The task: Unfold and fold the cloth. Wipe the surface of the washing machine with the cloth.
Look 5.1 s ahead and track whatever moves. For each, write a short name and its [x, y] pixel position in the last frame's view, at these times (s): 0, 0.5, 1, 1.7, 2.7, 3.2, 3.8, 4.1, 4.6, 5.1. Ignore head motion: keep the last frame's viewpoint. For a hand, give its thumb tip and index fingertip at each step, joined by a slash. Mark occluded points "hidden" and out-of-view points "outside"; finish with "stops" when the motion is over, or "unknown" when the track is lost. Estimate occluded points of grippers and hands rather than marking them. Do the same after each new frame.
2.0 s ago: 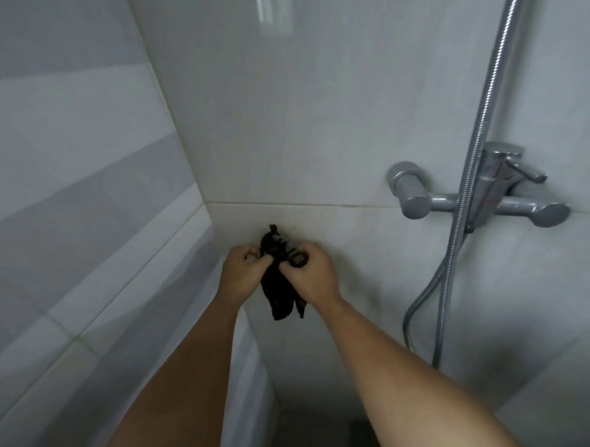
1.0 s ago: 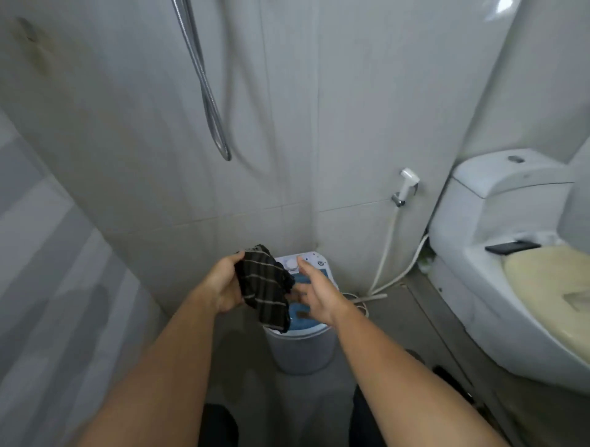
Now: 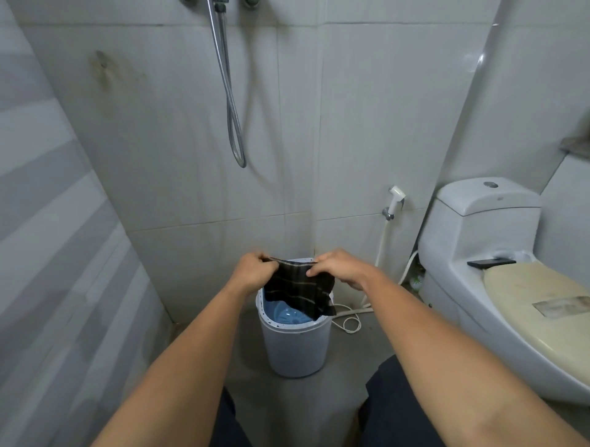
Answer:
dark plaid cloth: [299, 287] [313, 285] [296, 284] [281, 275] [259, 265] [265, 258] [271, 258] [274, 265] [273, 257] [261, 261]
left hand: [273, 267]/[274, 267] [297, 290]/[293, 268] [275, 283]/[257, 275] [255, 265]/[255, 270] [255, 305]/[259, 301] stops
right hand: [309, 275]/[308, 276] [313, 268]/[303, 263] [296, 291]/[299, 289] [278, 267]/[275, 275] [264, 271]/[262, 266] [270, 264]/[268, 258] [277, 269]/[275, 260] [285, 275]/[279, 266] [278, 268]/[277, 258] [272, 273]/[263, 264]

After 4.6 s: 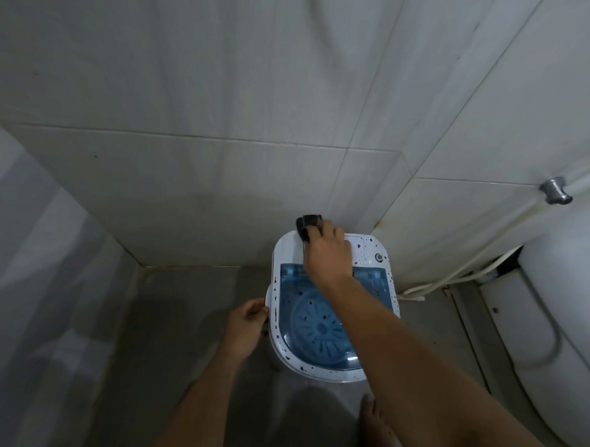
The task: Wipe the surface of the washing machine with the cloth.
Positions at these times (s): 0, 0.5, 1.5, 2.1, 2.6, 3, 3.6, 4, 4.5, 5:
dark plaid cloth: [308, 225] [285, 230] [272, 238] [311, 230] [269, 249] [320, 243] [313, 219] [311, 218] [357, 251] [362, 243]
right hand: [313, 248]/[314, 229] [302, 256]/[288, 236] [289, 251]/[284, 234] [333, 254]/[319, 235] [286, 264]/[276, 249] [288, 251]/[283, 239] [327, 244]/[315, 225] [327, 231]/[319, 217] [381, 286]/[364, 259] [382, 272]/[366, 245]

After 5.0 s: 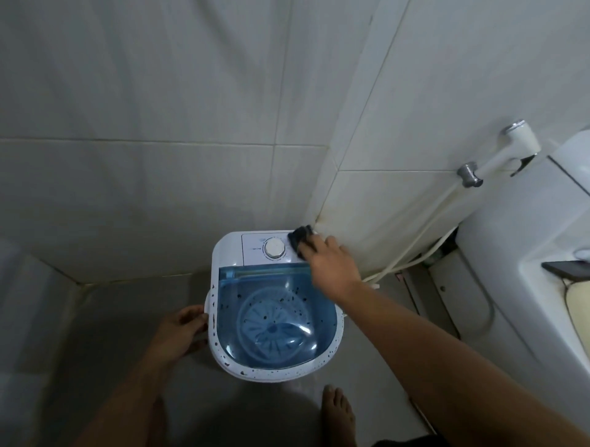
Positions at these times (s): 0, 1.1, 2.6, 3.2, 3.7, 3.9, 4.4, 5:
dark plaid cloth: [301, 239] [315, 236] [344, 308] [289, 368] [278, 360] [222, 378] [236, 375] [215, 239]
left hand: [208, 316]/[212, 310] [210, 319]/[213, 313] [210, 315]/[212, 308] [210, 315]/[212, 307] [205, 315]/[209, 308] [206, 316]/[209, 310] [175, 284]/[210, 310] [162, 280]/[209, 310]
right hand: [321, 265]/[304, 240] [326, 256]/[321, 232] [347, 330]/[345, 303] [297, 417]/[288, 376] [296, 404]/[280, 368] [249, 415]/[229, 386] [270, 413]/[241, 383] [236, 257]/[220, 238]

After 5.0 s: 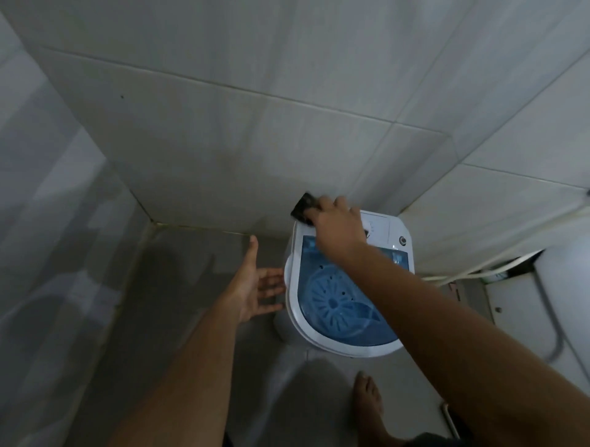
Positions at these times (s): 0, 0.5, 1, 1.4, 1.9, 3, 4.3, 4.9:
dark plaid cloth: [305, 208] [318, 201] [328, 228] [367, 262] [384, 280] [328, 313] [291, 230] [295, 241]
left hand: [258, 237]/[287, 275] [261, 240]/[289, 274] [271, 242]/[295, 275] [278, 247]/[299, 279] [287, 253]/[301, 283] [284, 253]/[294, 279] [238, 246]/[284, 280] [238, 242]/[273, 267]
right hand: [324, 230]/[310, 208] [335, 230]/[322, 204] [353, 254]/[334, 229] [400, 290]/[382, 266] [410, 314]/[397, 285] [354, 347]/[341, 316] [323, 242]/[299, 225] [330, 248]/[302, 235]

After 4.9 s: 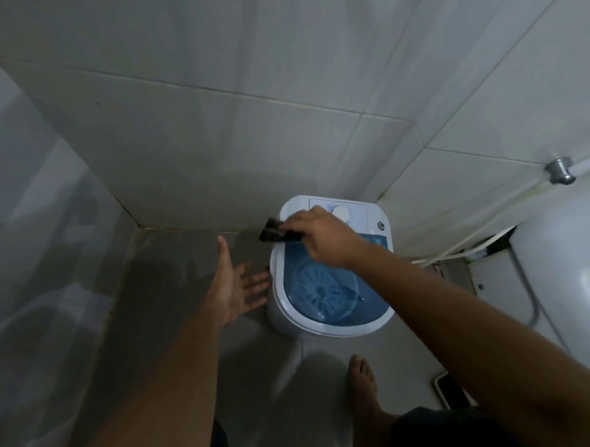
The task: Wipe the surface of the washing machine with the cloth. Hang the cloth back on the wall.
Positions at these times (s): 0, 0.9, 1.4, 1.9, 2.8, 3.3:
dark plaid cloth: [277, 231] [296, 241] [304, 362] [564, 414] hidden hidden
left hand: [222, 236]/[259, 259] [202, 233]/[238, 251] [253, 295]/[265, 300] unknown
right hand: [310, 236]/[283, 226] [311, 276]/[297, 253] [315, 356]/[299, 314] outside unknown

